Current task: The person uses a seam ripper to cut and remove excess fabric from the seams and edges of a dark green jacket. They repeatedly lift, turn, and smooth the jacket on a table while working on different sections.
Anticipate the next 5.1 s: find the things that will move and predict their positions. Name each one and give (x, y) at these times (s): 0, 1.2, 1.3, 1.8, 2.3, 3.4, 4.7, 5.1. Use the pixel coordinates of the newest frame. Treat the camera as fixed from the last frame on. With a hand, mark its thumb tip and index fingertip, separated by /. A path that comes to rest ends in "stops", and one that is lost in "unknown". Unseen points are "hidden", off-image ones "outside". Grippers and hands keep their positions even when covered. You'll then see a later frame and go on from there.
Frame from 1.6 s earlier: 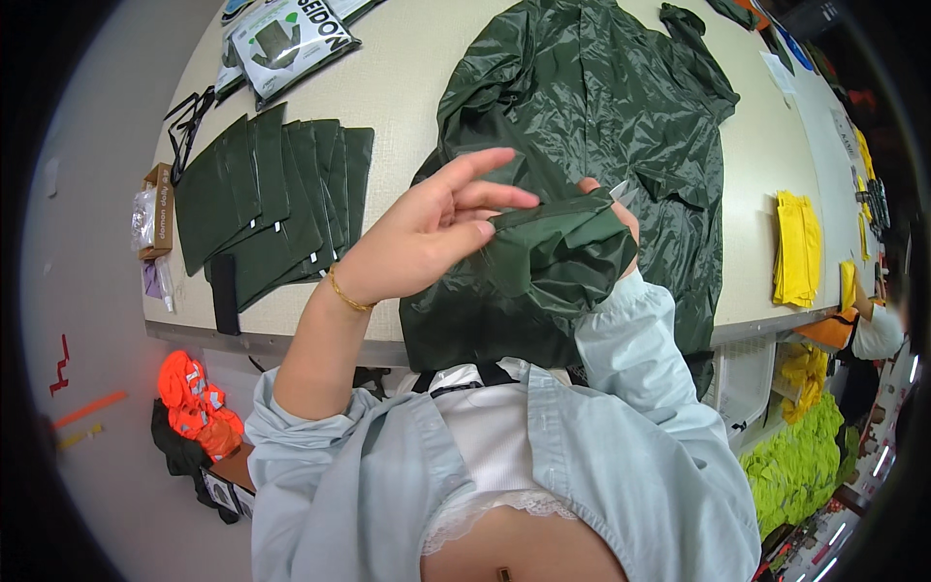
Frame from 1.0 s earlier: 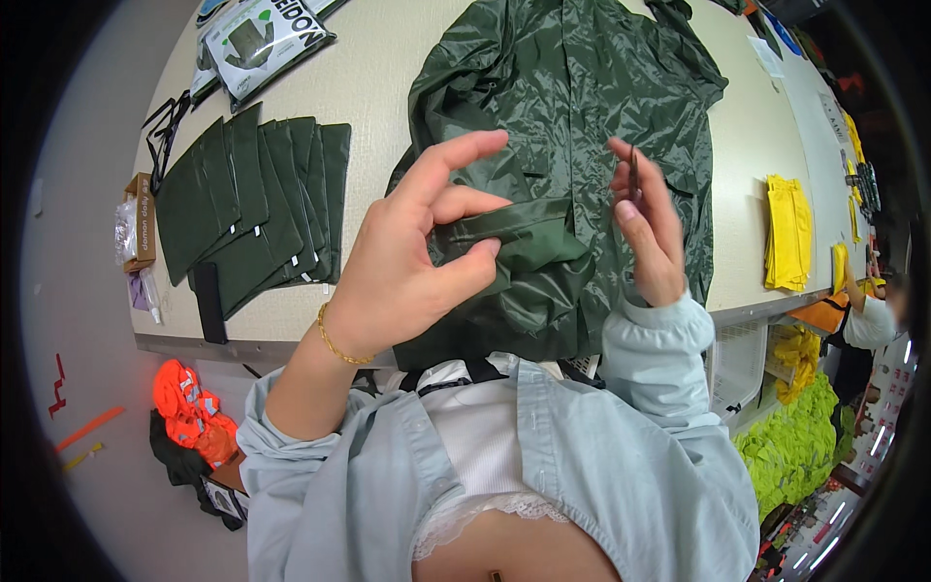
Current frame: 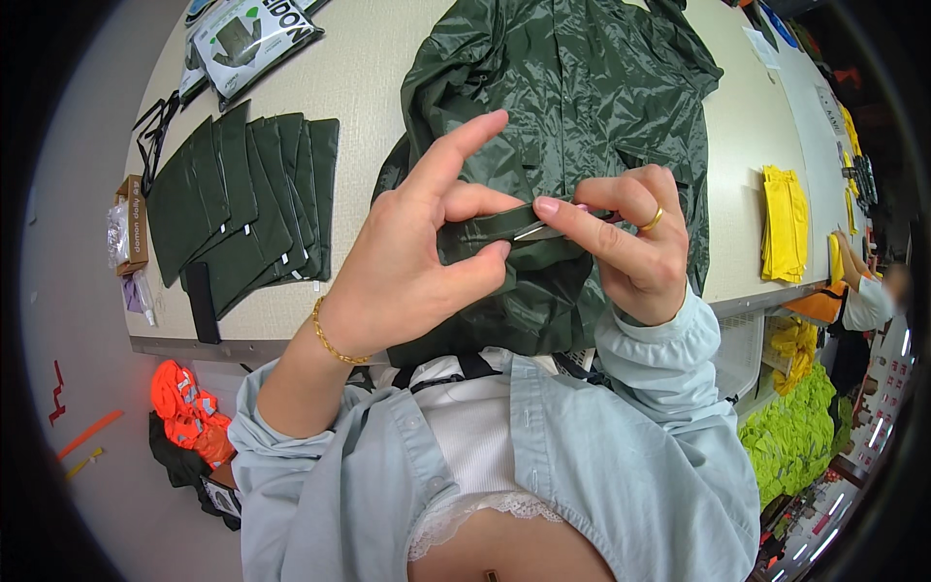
dark green jacket: (560, 145) (554, 124) (555, 126) (560, 141) (603, 146) (562, 123) (659, 181) (694, 205)
pink thread snips: (564, 224) (563, 202) (571, 202) hidden hidden (719, 87) (738, 211) (746, 263)
left hand: (497, 251)/(493, 124) (403, 142)/(447, 140) (400, 142)/(446, 137) (436, 215)/(399, 191) (262, 210)/(254, 229) (482, 197)/(477, 193) (693, 260)/(689, 232) (728, 286)/(723, 272)
right hand: (586, 232)/(544, 202) (567, 136)/(562, 146) (574, 136)/(568, 148) (517, 210)/(539, 196) (436, 311)/(434, 299) (711, 75)/(715, 70) (724, 203)/(705, 208) (732, 256)/(728, 247)

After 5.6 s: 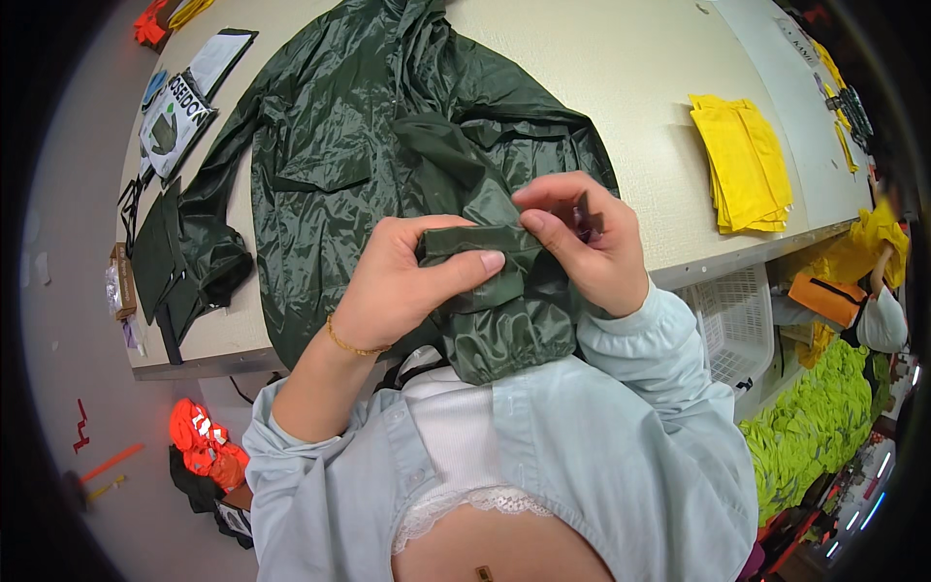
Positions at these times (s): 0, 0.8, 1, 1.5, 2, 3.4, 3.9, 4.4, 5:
dark green jacket: (407, 167) (426, 169) (426, 173) (429, 177) (430, 174) stops
pink thread snips: (585, 218) (604, 235) (591, 228) (578, 233) stops
left hand: (489, 261)/(494, 251) (500, 233)/(511, 230) (490, 221)/(514, 226) (497, 222)/(524, 228) (500, 218)/(527, 223) (504, 221)/(531, 229) unknown
right hand: (531, 225)/(529, 202) (595, 246)/(588, 184) (598, 238)/(575, 192) (587, 241)/(555, 202) (594, 234)/(557, 200) (582, 243)/(556, 213) (592, 238)/(561, 206) stops

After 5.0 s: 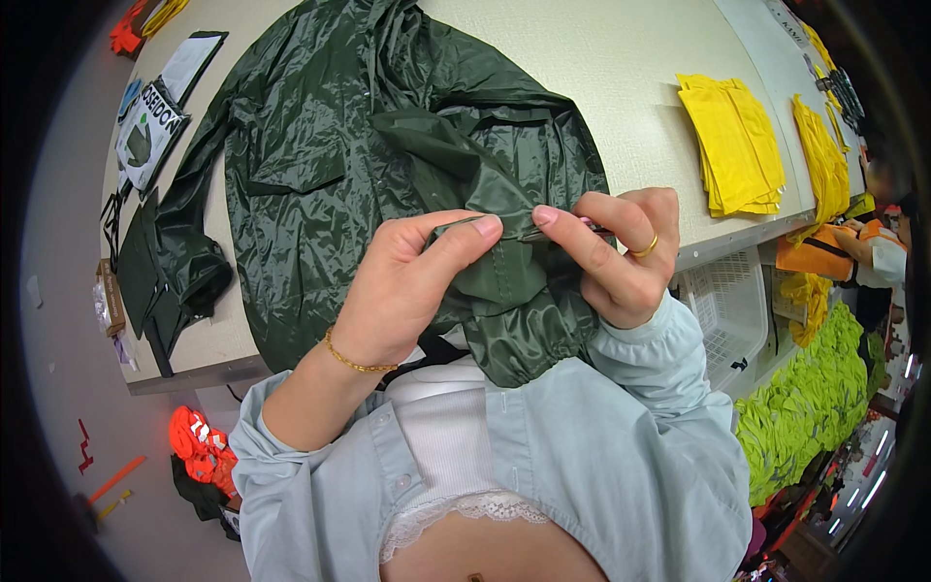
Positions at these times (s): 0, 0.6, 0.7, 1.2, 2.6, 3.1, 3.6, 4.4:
pink thread snips: (564, 230) (564, 230) (563, 230) (596, 205) (570, 221) (564, 229) (563, 234) hidden
left hand: (482, 227)/(513, 232) (482, 224)/(512, 230) (483, 226)/(512, 230) (456, 210)/(498, 220) (504, 256)/(493, 195) (509, 261)/(489, 201) (506, 268)/(491, 202) (417, 172)/(427, 159)
right hand: (577, 238)/(540, 212) (579, 240)/(537, 209) (577, 241)/(535, 212) (585, 219)/(570, 168) (590, 233)/(547, 191) (583, 236)/(538, 207) (589, 240)/(537, 218) (542, 164)/(514, 155)

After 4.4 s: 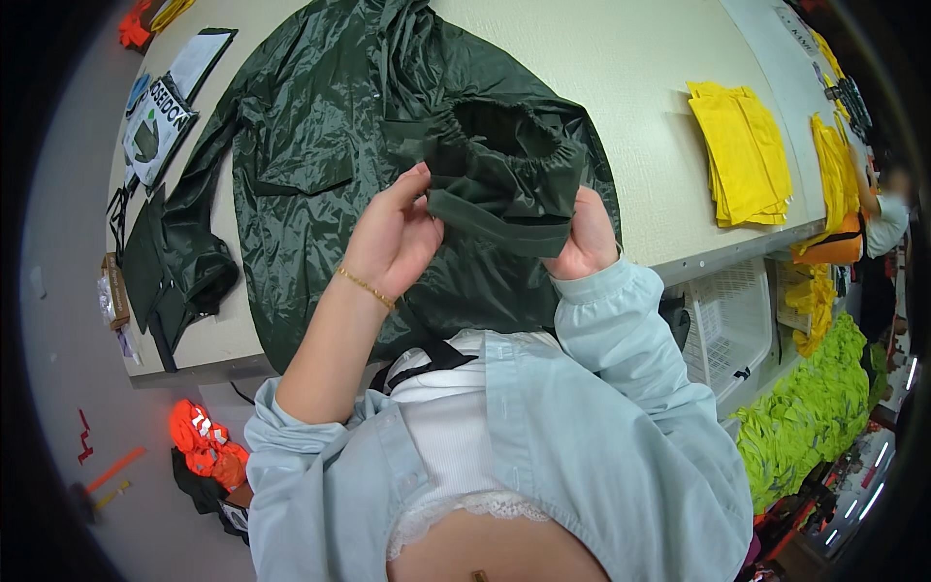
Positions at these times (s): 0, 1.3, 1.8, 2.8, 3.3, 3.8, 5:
dark green jacket: (396, 160) (400, 161) (423, 143) (373, 156) (360, 161) (333, 180) (391, 176)
left hand: (425, 178)/(435, 165) (489, 289)/(489, 291) (333, 261)/(321, 235) (291, 296)/(287, 272) (250, 214)/(240, 188) (262, 175)/(263, 174) (240, 194)/(246, 179)
right hand: (550, 173)/(523, 164) (565, 178)/(581, 171) (741, 83)/(750, 60) (413, 149)/(406, 127) (335, 132)/(339, 126) (347, 132)/(354, 128) (504, 104)/(516, 102)

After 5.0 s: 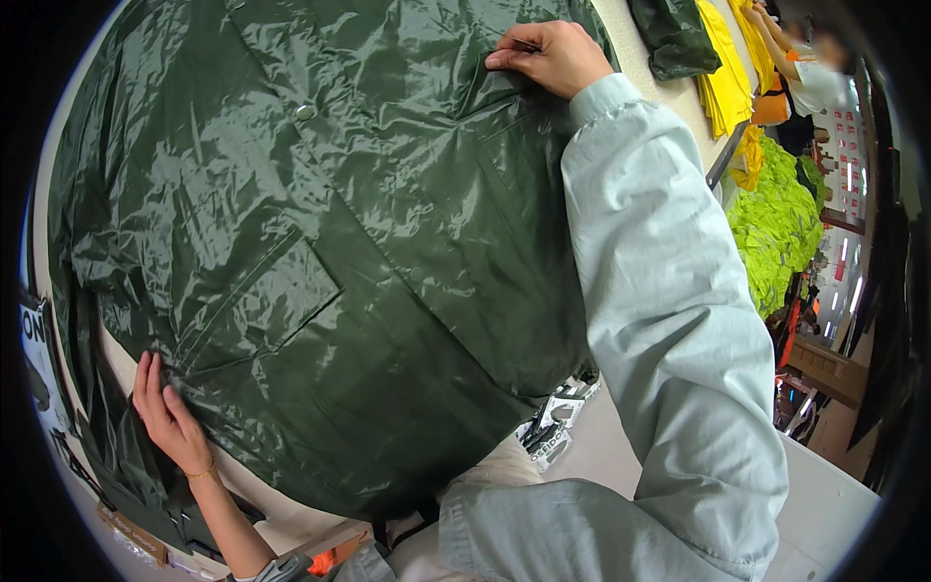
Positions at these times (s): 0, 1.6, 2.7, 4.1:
dark green jacket: (342, 218) (398, 246) hidden (558, 39)
right hand: (492, 59)/(501, 51) (489, 437)/(420, 420) unknown

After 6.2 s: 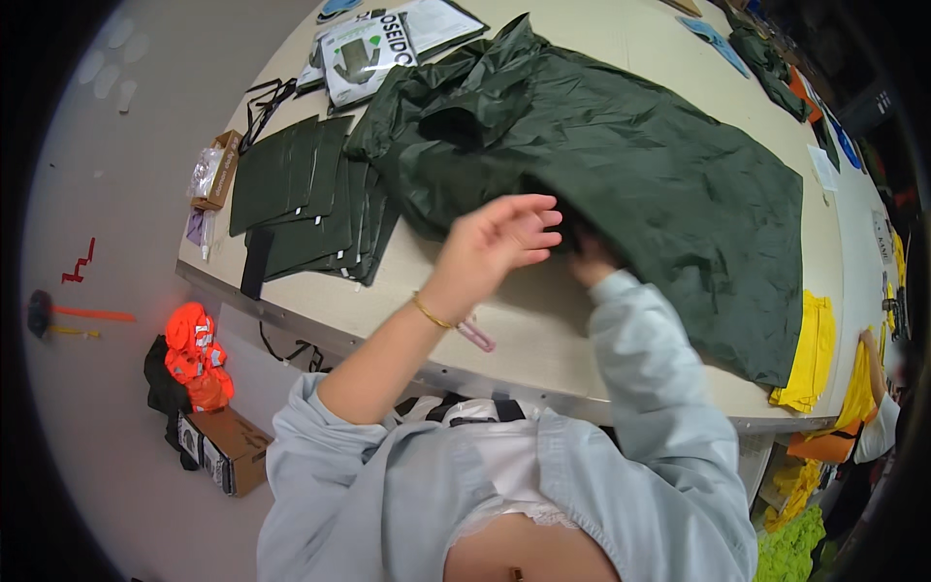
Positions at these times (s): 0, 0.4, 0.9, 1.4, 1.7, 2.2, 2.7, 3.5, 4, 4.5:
dark green jacket: (596, 182) (548, 199) (540, 198) (506, 166) (512, 178) (512, 178) (511, 191) (529, 212) (517, 212) (516, 245)
left hand: (536, 223)/(545, 193) (384, 155)/(408, 170) (355, 172)/(331, 151) (378, 126)/(380, 114) (420, 106)/(421, 81) (398, 175)/(410, 136) (377, 271)/(404, 222) (333, 337)/(356, 335) (314, 322)/(341, 307) (332, 296)/(340, 277)
right hand: (564, 245)/(572, 212) (478, 343)/(458, 351) (483, 247)/(525, 216) (542, 27)/(548, 29) (529, 113)/(541, 93) (499, 159)/(502, 128) (500, 305)/(530, 281) (495, 345)/(492, 308) (456, 388)/(451, 365) (423, 404)/(430, 393)

